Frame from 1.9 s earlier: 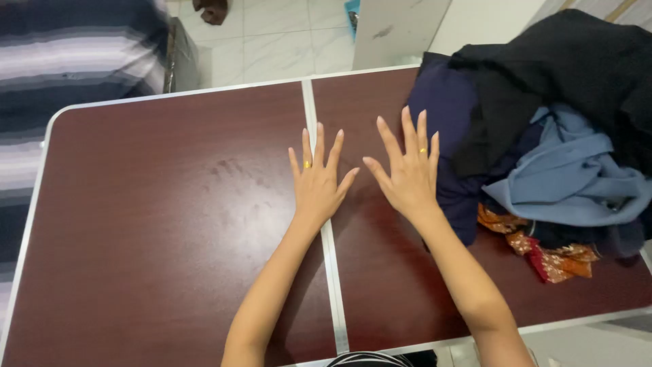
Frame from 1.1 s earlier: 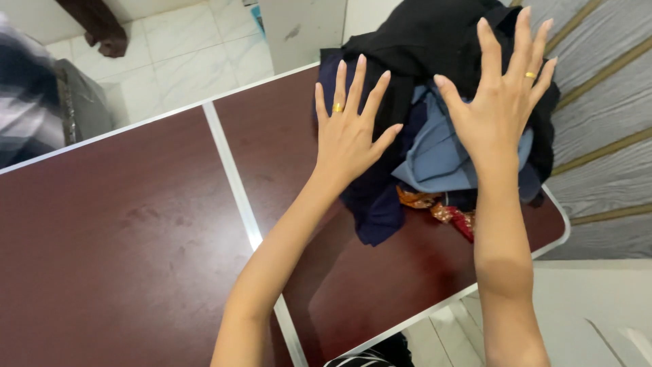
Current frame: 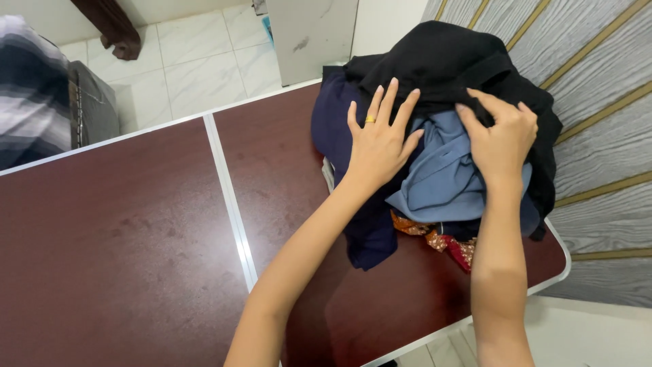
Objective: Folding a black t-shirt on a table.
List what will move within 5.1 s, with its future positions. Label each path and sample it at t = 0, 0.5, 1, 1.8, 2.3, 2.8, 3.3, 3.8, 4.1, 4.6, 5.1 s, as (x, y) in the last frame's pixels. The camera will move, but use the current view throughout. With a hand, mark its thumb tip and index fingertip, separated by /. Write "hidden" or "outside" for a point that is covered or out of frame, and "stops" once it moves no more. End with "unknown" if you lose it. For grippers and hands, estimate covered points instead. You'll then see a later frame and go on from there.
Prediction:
black t-shirt: (458, 73) (475, 75) (406, 106) (310, 173) (305, 183) (291, 192) (275, 201) (263, 193) (235, 195) (238, 180) (232, 186)
left hand: (420, 132)/(416, 90) (450, 121)/(386, 37) (300, 109)/(265, 86) (186, 181)/(162, 166) (172, 231)/(151, 188) (146, 219)/(144, 210) (136, 214)/(144, 212) (146, 224)/(162, 227) (135, 226)/(154, 231) (155, 201)/(129, 181) (138, 216)/(137, 189)
right hand: (462, 106)/(470, 92) (480, 90)/(491, 64) (337, 162)/(336, 133) (216, 225)/(210, 195) (273, 215)/(259, 195) (295, 182)/(300, 179) (305, 178)/(294, 165) (278, 107)/(259, 86) (227, 173)/(205, 127) (253, 230)/(246, 199) (282, 212)/(274, 206)

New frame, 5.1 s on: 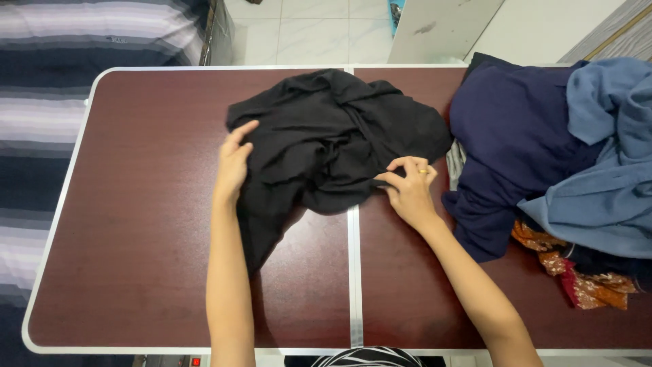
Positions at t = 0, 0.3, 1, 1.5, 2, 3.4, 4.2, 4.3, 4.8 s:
black t-shirt: (326, 148) (313, 159) (324, 164) (324, 163) (323, 168) (311, 179) (315, 170) stops
left hand: (250, 149)/(256, 123) (211, 163)/(212, 133) (259, 139)/(260, 122) (296, 120)/(302, 114) (275, 127)/(281, 100) (318, 119)/(306, 115) (331, 125)/(325, 103) (323, 141)/(321, 121) (292, 154)/(285, 131)
right hand: (382, 188)/(377, 179) (432, 179)/(420, 168) (412, 196)/(430, 154) (401, 200)/(413, 168) (449, 192)/(473, 175) (454, 184)/(454, 173) (449, 192)/(469, 156) (450, 198)/(464, 173) (384, 231)/(377, 225)

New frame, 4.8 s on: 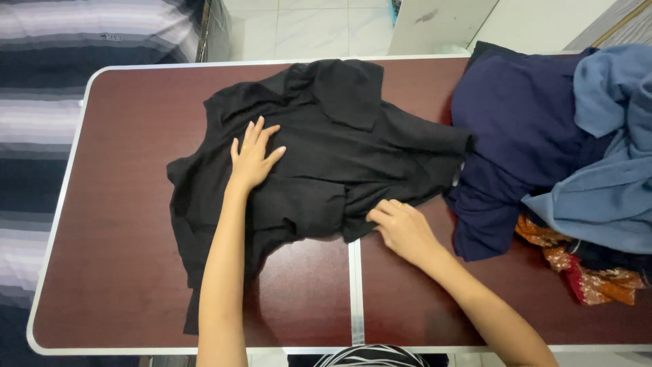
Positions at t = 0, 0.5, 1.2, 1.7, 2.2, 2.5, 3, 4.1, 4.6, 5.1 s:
black t-shirt: (306, 166) (305, 163) (302, 163) (300, 177) (297, 202) (302, 204) (303, 204) (308, 192) (305, 190) (310, 207)
left hand: (284, 151)/(275, 128) (270, 136)/(260, 115) (252, 143)/(247, 125) (243, 149)/(236, 127) (235, 192)/(227, 167) (243, 161)/(234, 144) (280, 102)/(260, 68) (245, 124)/(225, 105) (208, 113)/(171, 93) (244, 163)/(222, 144)
right hand: (379, 228)/(372, 221) (500, 198)/(485, 188) (434, 213)/(427, 205) (481, 245)/(449, 234) (477, 263)/(451, 266) (466, 183)/(454, 179) (441, 124)/(433, 110) (398, 123)/(404, 97) (396, 115)/(420, 65) (401, 160)/(412, 129)

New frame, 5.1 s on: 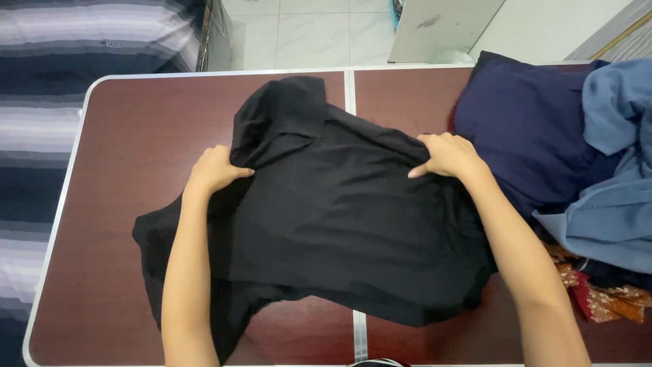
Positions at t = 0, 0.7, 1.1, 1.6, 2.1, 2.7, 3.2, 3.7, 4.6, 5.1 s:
black t-shirt: (316, 219) (340, 106) (326, 152) (325, 199) (329, 204) (321, 213) (322, 225) (310, 241) (334, 185) (326, 177)
left hand: (251, 174)/(229, 154) (237, 72)/(221, 36) (195, 161)/(200, 145) (161, 239)/(190, 221) (306, 209)/(321, 175) (313, 163)/(311, 148) (282, 154)/(280, 160) (241, 188)/(249, 189) (237, 88)/(231, 79) (277, 138)/(255, 101)
right hand: (410, 174)/(421, 142) (495, 61)/(503, 18) (488, 170)/(479, 149) (457, 302)/(457, 284) (427, 177)/(423, 153) (408, 212)/(410, 211) (425, 221)/(428, 205) (414, 268)/(416, 263) (459, 94)/(464, 96) (392, 137)/(410, 105)

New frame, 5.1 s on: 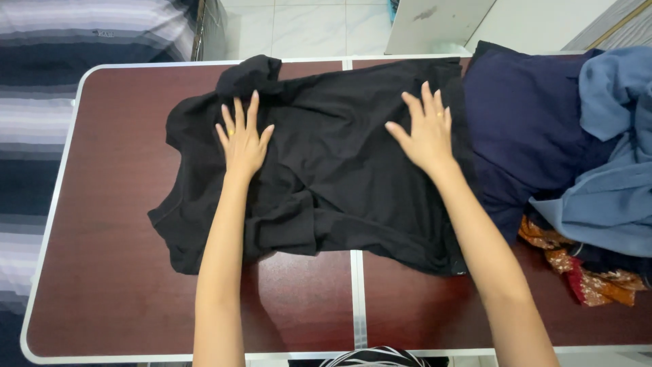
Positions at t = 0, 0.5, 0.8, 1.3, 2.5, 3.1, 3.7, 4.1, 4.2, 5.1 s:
black t-shirt: (324, 168) (324, 178) (324, 184) (323, 185) (317, 168) (316, 167) (305, 169) stops
left hand: (274, 129)/(251, 92) (270, 141)/(263, 117) (275, 166)/(263, 136) (226, 114)/(209, 101) (253, 100)/(234, 74) (207, 118)/(184, 104) (187, 131)/(161, 121) (193, 154)/(172, 133) (183, 171)/(157, 148) (217, 232)/(208, 203)
right hand: (389, 127)/(407, 94) (390, 159)/(405, 128) (390, 170)/(406, 136) (399, 118)/(409, 98) (385, 98)/(415, 62) (397, 90)/(424, 63) (390, 110)/(408, 84) (406, 118)/(405, 102) (399, 143)/(398, 126) (408, 279)/(407, 254)

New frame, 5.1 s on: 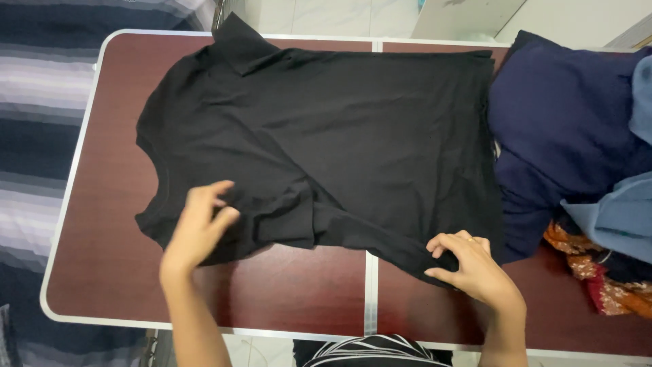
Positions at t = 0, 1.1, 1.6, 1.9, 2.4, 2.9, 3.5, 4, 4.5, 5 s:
black t-shirt: (321, 153) (326, 151) (323, 137) (328, 138) (327, 138) (324, 143) (327, 147) stops
left hand: (236, 214)/(227, 184) (201, 249)/(208, 239) (230, 152)/(226, 143) (212, 220)/(187, 178) (131, 208)/(134, 199) (138, 227)/(124, 234) (150, 219)/(151, 218) (141, 240)/(139, 224) (142, 235)/(135, 227) (143, 234)/(138, 225)
right hand: (427, 276)/(427, 251) (538, 218)/(558, 202) (471, 146)/(491, 125) (461, 182)/(468, 149) (495, 218)/(485, 211) (495, 231)/(490, 224) (499, 254)/(495, 242) (489, 245)/(494, 236) (495, 244)/(494, 229) (497, 246)/(495, 232)

